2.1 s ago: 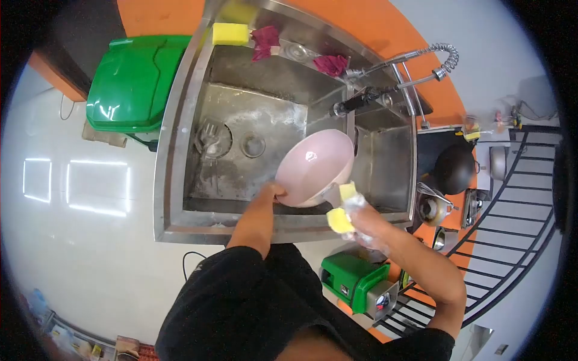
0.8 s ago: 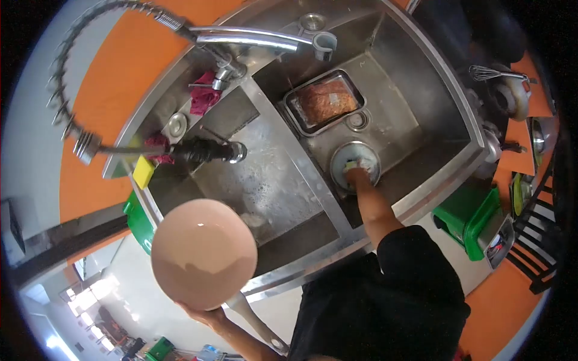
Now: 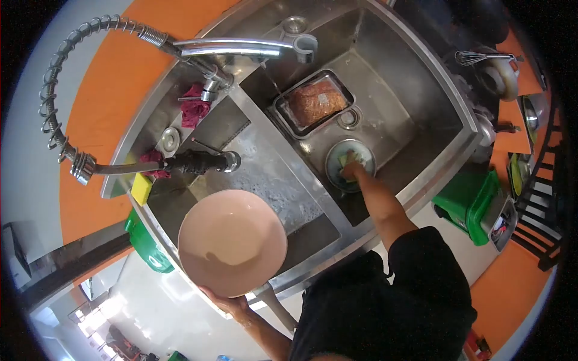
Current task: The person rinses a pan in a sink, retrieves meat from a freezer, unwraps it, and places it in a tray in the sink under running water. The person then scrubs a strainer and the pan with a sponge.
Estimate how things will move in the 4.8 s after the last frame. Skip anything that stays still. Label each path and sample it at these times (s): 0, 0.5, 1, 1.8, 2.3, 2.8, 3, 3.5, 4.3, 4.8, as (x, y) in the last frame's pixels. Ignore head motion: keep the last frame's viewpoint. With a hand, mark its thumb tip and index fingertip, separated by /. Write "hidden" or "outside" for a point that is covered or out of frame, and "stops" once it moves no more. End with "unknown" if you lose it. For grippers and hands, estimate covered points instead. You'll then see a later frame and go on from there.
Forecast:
pink frying pan: (232, 243) (229, 238) (208, 234) hidden hidden hidden hidden hidden (222, 230) (220, 241)
soapy yellow-green sponge: (347, 162) (347, 167) (347, 167) (347, 167) (347, 167) (347, 167) (347, 167) (347, 167) (344, 175) (338, 152)
metal tray with meat: (313, 103) (313, 103) (315, 102) (316, 103) (317, 102) (338, 97) (345, 97) (362, 90) (358, 82) (358, 82)
left hand: (200, 289)/(203, 271) (202, 285)/(205, 265) (198, 269)/(195, 256) unknown
right hand: (344, 170)/(350, 165) (366, 124)/(367, 124) (354, 93)/(353, 92) (365, 101)/(368, 103) (351, 93)/(352, 93) (370, 111)/(374, 114) (374, 119)/(376, 122) (362, 118)/(359, 117) (339, 173)/(336, 163) (341, 158)/(330, 146)

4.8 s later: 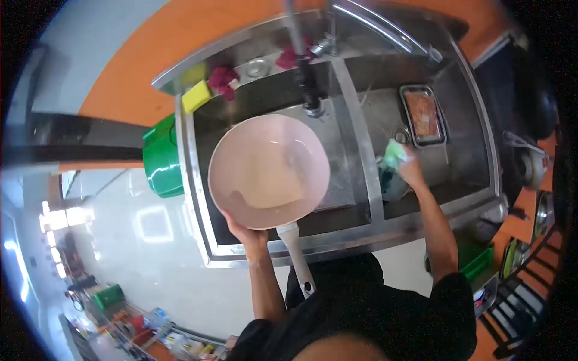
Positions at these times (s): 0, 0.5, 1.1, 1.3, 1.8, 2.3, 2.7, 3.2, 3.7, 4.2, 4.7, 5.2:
pink frying pan: (269, 171) (247, 182) (213, 182) (226, 179) (232, 176) (242, 172) (248, 167) (232, 167) (226, 158) (245, 161) (252, 161) (210, 154)
soapy yellow-green sponge: (395, 154) (233, 183) (260, 180) (230, 156) (233, 121) (241, 150) (222, 189) (249, 194) (221, 178) (221, 174) (221, 170) (265, 155)
left hand: (222, 211)/(233, 192) (205, 214)/(220, 195) (179, 211)/(195, 191) (184, 204)/(204, 187) (185, 197)/(206, 182) (193, 191)/(212, 175) (197, 191)/(215, 176) (186, 188)/(204, 174) (175, 185)/(192, 163) (177, 194)/(199, 169) (192, 183)/(215, 168) (173, 186)/(178, 167)
right hand: (398, 157)/(394, 144) (239, 198)/(222, 187) (248, 204)/(233, 184) (233, 178)/(227, 163) (231, 148)/(221, 133) (248, 182)/(238, 158) (219, 208)/(208, 185) (245, 217)/(228, 197) (217, 201)/(195, 177) unknown

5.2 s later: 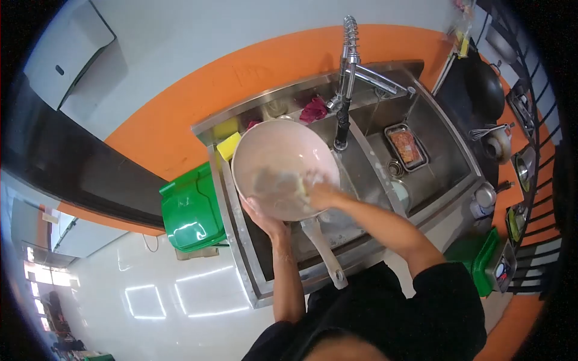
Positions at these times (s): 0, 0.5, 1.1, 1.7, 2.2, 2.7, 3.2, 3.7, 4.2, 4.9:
pink frying pan: (285, 170) (299, 175) (306, 180) (285, 173) (311, 182) (296, 183) (277, 183) (293, 202) (306, 203) (301, 216)
soapy yellow-green sponge: (306, 188) (286, 212) (331, 182) (335, 195) (322, 177) (282, 147) (307, 186) (299, 153) (288, 167) (295, 187)
left hand: (251, 198)/(246, 187) (262, 186)/(260, 177) (289, 210)/(298, 203) (261, 186)/(252, 167) (299, 191)/(307, 198) (285, 206)/(286, 204) (270, 198)/(275, 198) (262, 223)/(265, 222) (285, 224)/(285, 228) (286, 219)/(287, 212)
right hand: (301, 197)/(301, 178) (287, 217)/(279, 201) (312, 190)/(315, 181) (324, 198)/(319, 189) (319, 188)/(319, 173) (286, 153)/(277, 146) (312, 191)/(308, 189) (290, 148)/(287, 157) (277, 168)/(293, 171) (294, 187)/(287, 176)

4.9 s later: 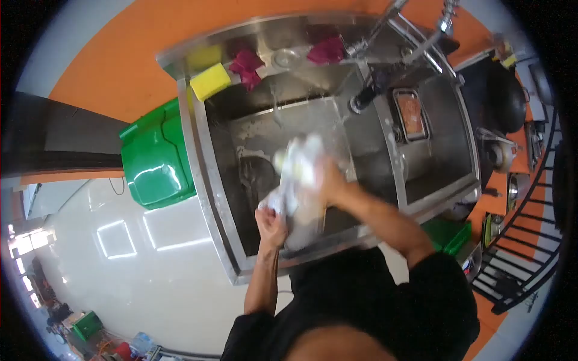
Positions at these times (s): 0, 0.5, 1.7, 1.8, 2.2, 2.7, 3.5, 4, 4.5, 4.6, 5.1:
pink frying pan: (303, 199) (296, 197) (288, 202) (286, 200) (272, 197) (274, 189) (272, 189) (273, 190) (275, 190) (271, 194) (279, 193)
soapy yellow-green sponge: (300, 160) (286, 157) (275, 166) (275, 173) (270, 154) (272, 139) (281, 143) (275, 148) (256, 167) (268, 157) (289, 151)
left hand: (282, 202)/(284, 190) (276, 202)/(276, 196) (276, 207)/(278, 201) (271, 206)/(272, 201) (255, 209)/(257, 207) (249, 205)/(252, 206) (243, 203)/(245, 213) (243, 199)/(243, 211) (243, 199)/(249, 213) (243, 199)/(248, 213) (249, 205)/(242, 216)
right hand: (298, 159)/(291, 143) (283, 174)/(273, 163) (278, 186)/(268, 177) (277, 192)/(265, 183) (273, 161)/(265, 150) (276, 148)/(270, 139) (281, 154)/(280, 143) (278, 160)/(277, 146) (252, 184)/(249, 172) (262, 171)/(262, 159) (282, 151)/(284, 161)

